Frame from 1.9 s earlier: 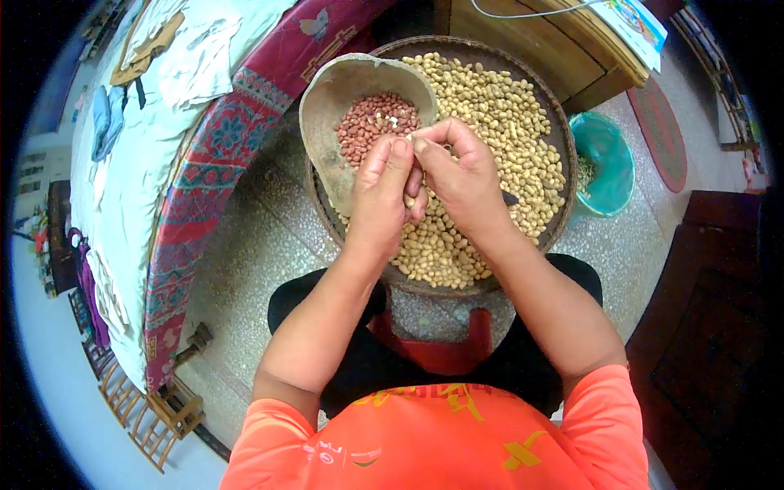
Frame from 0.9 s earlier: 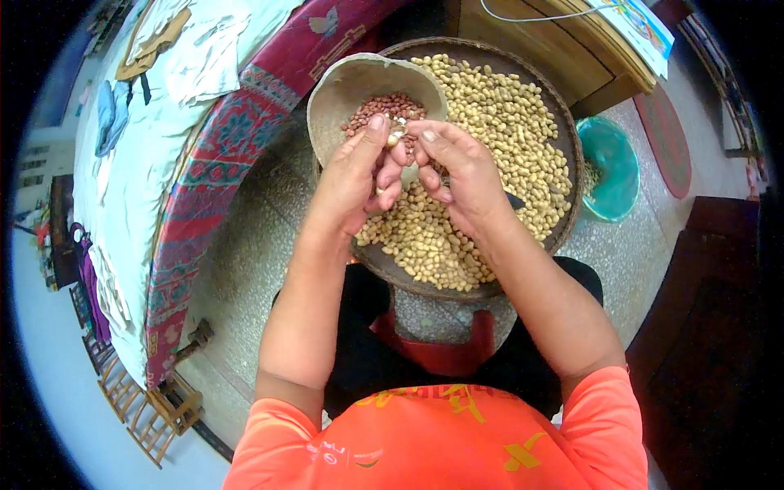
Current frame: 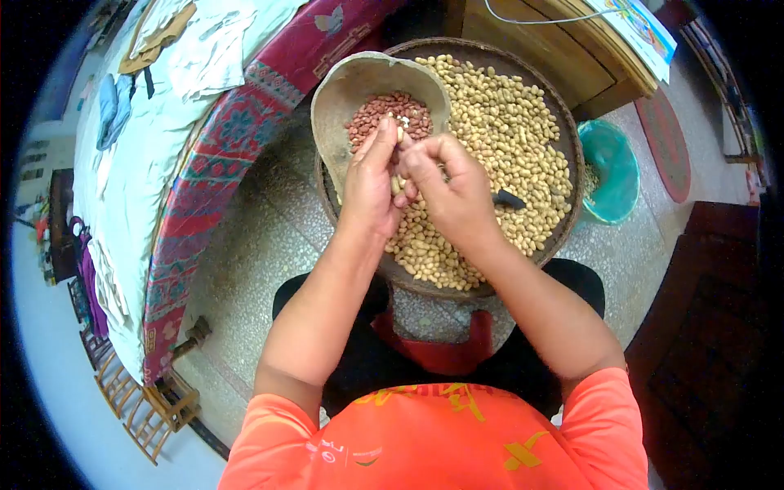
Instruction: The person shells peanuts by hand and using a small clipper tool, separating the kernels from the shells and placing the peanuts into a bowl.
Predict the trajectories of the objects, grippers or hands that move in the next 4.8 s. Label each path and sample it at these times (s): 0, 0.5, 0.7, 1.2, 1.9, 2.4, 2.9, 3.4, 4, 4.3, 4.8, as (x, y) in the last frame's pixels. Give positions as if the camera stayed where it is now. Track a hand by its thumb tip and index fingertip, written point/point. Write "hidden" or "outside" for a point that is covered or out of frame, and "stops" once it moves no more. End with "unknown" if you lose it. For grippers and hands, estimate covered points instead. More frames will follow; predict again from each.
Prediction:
peanut pod: hidden hidden hidden hidden hidden hidden (403, 148) (414, 138) (426, 153) (429, 153) (440, 143)
bunch of empty peanut shells: hidden hidden hidden hidden hidden (462, 169) (464, 170) (464, 164) (465, 156) (466, 152) (479, 148)
left hand: (378, 118)/(403, 141) (398, 123)/(432, 162) (411, 122)/(440, 139) (417, 134)/(436, 150) (370, 115)/(366, 116) (399, 128)/(403, 130) (392, 139)/(410, 128) (400, 132)/(414, 134) (418, 132)/(418, 144) (419, 128)/(434, 150) (443, 156)/(442, 156)
right hand: (420, 150)/(417, 159) (430, 141)/(418, 141) (431, 141)/(421, 138) (429, 141)/(435, 137) (457, 136)/(445, 128) (459, 139)/(450, 147) (458, 134)/(444, 143) (451, 134)/(443, 143) (439, 147)/(434, 151) (436, 151)/(429, 150) (451, 145)/(449, 145)

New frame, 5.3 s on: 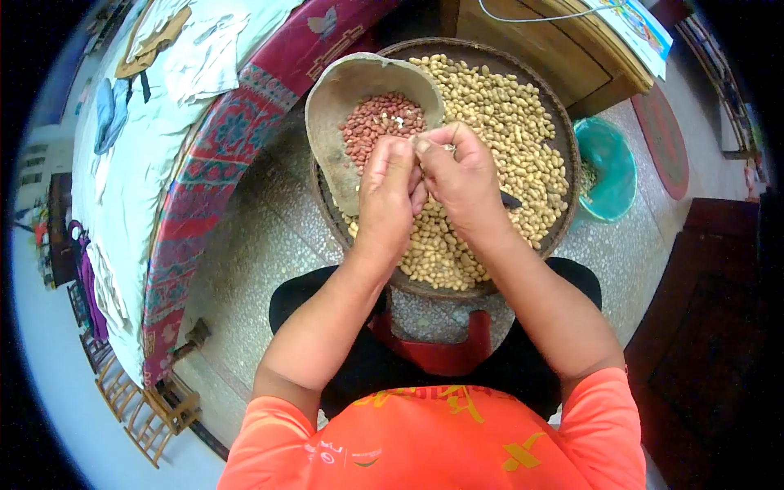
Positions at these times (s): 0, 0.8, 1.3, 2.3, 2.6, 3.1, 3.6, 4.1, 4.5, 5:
peanut pod: (413, 140) (375, 121) (381, 131) (405, 137) (407, 142) hidden hidden hidden hidden hidden
peanut pod: hidden hidden hidden hidden hidden hidden hidden hidden (387, 154) (406, 146)
bunch of empty peanut shells: (450, 148) (437, 133) hidden hidden hidden hidden (458, 161) (445, 177) (454, 177) (452, 151)
left hand: (407, 141)/(420, 155) (360, 118)/(380, 131) (362, 119)/(380, 131) (394, 126)/(421, 135) (391, 127)/(416, 145) (393, 128)/(388, 135) (358, 113)/(356, 111) (418, 144)/(425, 135) (385, 148)/(393, 126) (406, 147)/(406, 124)
right hand: (422, 146)/(422, 148) (406, 133)/(415, 126) (426, 126)/(425, 127) (412, 139)/(406, 137) (418, 135)/(409, 135) (435, 127)/(427, 121) (446, 130)/(436, 122) (440, 144)/(423, 137) (442, 149)/(432, 138) (420, 145)/(416, 144)

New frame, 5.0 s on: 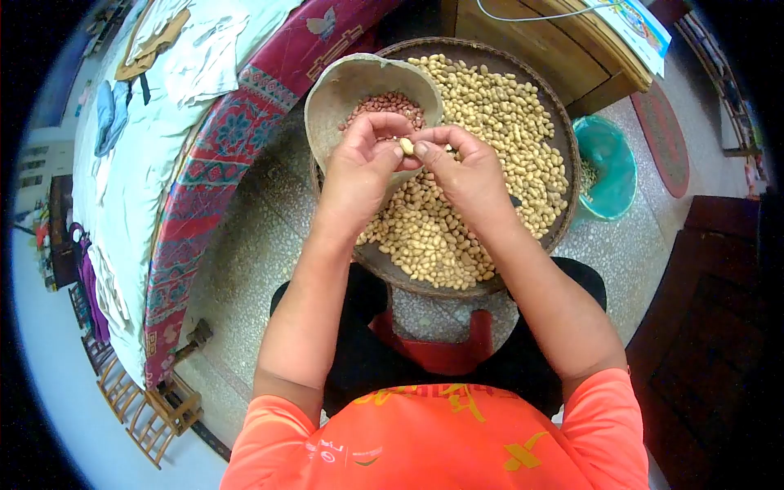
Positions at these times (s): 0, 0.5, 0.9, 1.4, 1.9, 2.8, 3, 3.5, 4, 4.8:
peanut pod: (405, 146) (415, 146) (418, 140) (425, 139) (427, 139) (428, 142) (425, 144) (419, 147) (417, 151) (416, 135)
bunch of empty peanut shells: (451, 151) (454, 149) (457, 147) (461, 145) hidden hidden (446, 152) (450, 159) (454, 167) hidden
left hand: (405, 146)/(405, 124) (413, 149)/(421, 136) (406, 138)/(410, 131) (416, 145)/(417, 140) (425, 149)/(421, 153) (421, 147)/(429, 166) (411, 137)/(435, 152) (403, 128)/(423, 153) (400, 126)/(420, 163) (409, 137)/(418, 160)
right hand: (419, 145)/(415, 144) (427, 147)/(422, 146) (430, 146)/(421, 145) (429, 143)/(431, 142) (440, 137)/(433, 140) (433, 146)/(432, 147) (418, 150)/(426, 151) (428, 148)/(426, 148) (443, 132)/(432, 137) (422, 136)/(416, 137)

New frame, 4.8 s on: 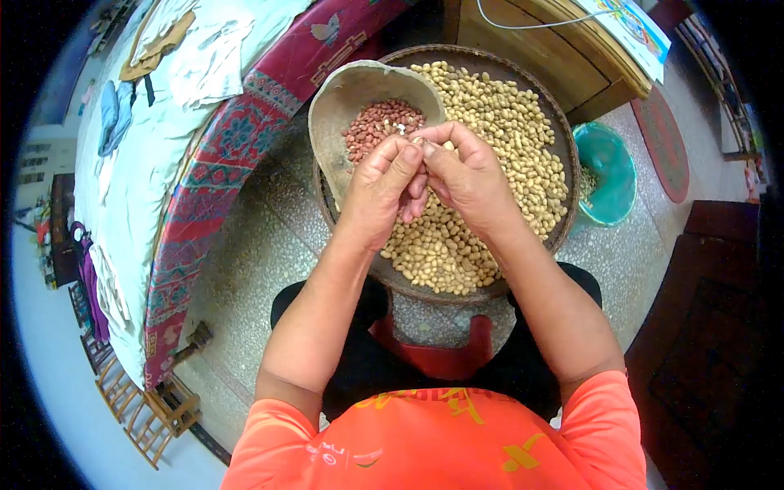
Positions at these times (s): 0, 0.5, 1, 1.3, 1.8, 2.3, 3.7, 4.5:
peanut pod: (419, 142) (397, 130) (358, 122) hidden hidden hidden hidden hidden
bunch of empty peanut shells: hidden hidden (457, 170) (456, 171) (460, 173) (459, 172) (462, 154) (462, 174)
left hand: (412, 144)/(421, 167) (397, 132)/(396, 148) (359, 126)/(349, 129) (362, 128)/(350, 136) (370, 131)/(352, 134) (356, 115)/(373, 139) (384, 137)/(380, 141) (356, 128)/(353, 130)
right hand: (425, 144)/(418, 144) (442, 141)/(437, 139) (446, 149)/(440, 143) (445, 150)/(437, 145) (451, 146)/(444, 146) (451, 146)/(442, 147) (453, 131)/(446, 123) (452, 153)/(437, 140)

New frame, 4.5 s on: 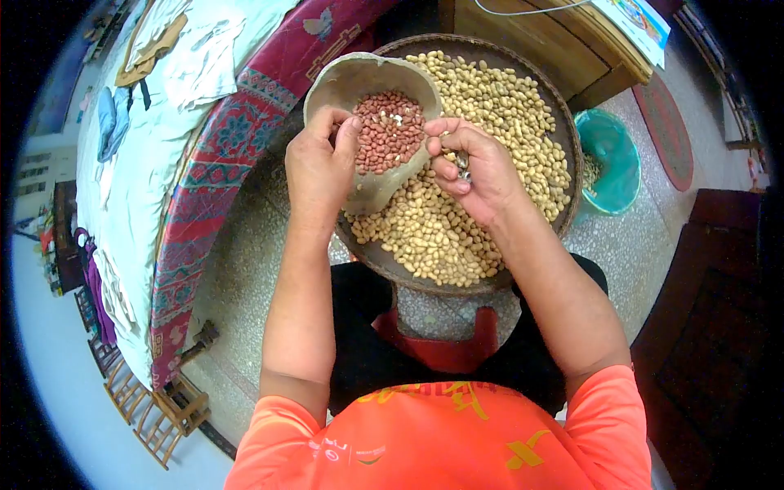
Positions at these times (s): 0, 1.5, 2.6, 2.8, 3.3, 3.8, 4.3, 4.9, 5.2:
small black peanut clipper: hidden (517, 197) (499, 197) (514, 190) (543, 178) (554, 171) (549, 197) (492, 207) (493, 209)
handful of unshelled peanuts: hidden hidden hidden hidden hidden hidden (498, 189) (472, 207) (472, 204)
left hand: (350, 121)/(348, 123) (472, 192)/(462, 189) (454, 209)/(446, 202) (457, 190)/(453, 178) (457, 185)/(456, 180) (480, 172)/(478, 163) (493, 181)/(497, 176) (468, 192)/(476, 186) (464, 185)/(475, 184)
right hand: (448, 142)/(433, 130) (652, 144)/(648, 145) (506, 208)/(511, 188) (516, 193)/(525, 190) (542, 157)/(530, 172) (554, 148)/(541, 166) (553, 173)/(526, 182) (506, 208)/(487, 201) (500, 204)/(492, 211)

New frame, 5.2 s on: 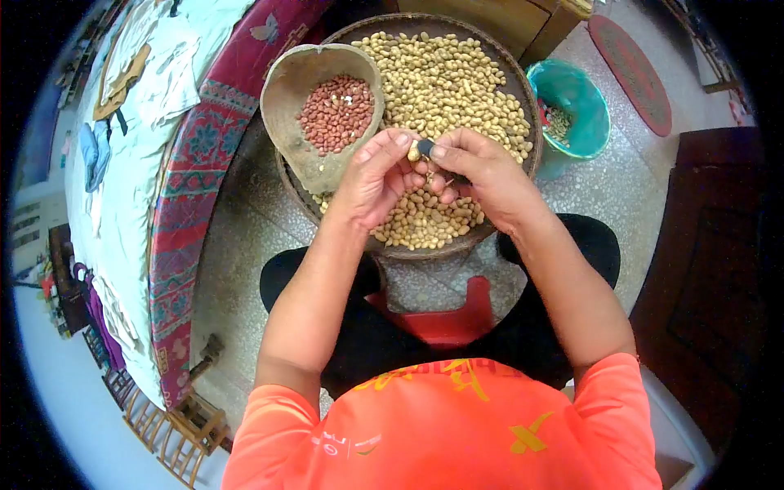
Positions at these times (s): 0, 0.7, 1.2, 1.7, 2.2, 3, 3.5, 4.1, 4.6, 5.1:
small black peanut clipper: (429, 149) (427, 151) (428, 160) (419, 165) (423, 164) (422, 164) (431, 158) (471, 130) (479, 133) (479, 138)
left hand: (400, 135)/(414, 134) (396, 133)/(401, 131) (400, 135)/(403, 131) (401, 132)/(408, 135) (414, 140)/(419, 148) (406, 138)/(415, 143) (404, 133)/(418, 139) (427, 189)/(429, 181) (424, 182)/(422, 177) (442, 206)/(439, 195)
right hand: (435, 144)/(433, 154) (432, 148)/(433, 156) (420, 171)/(424, 157) (418, 179)/(423, 157) (416, 178)/(425, 153) (414, 177)/(422, 151) (421, 169)/(425, 143) (464, 138)/(464, 131) (470, 141)/(472, 134) (467, 148)/(469, 138)

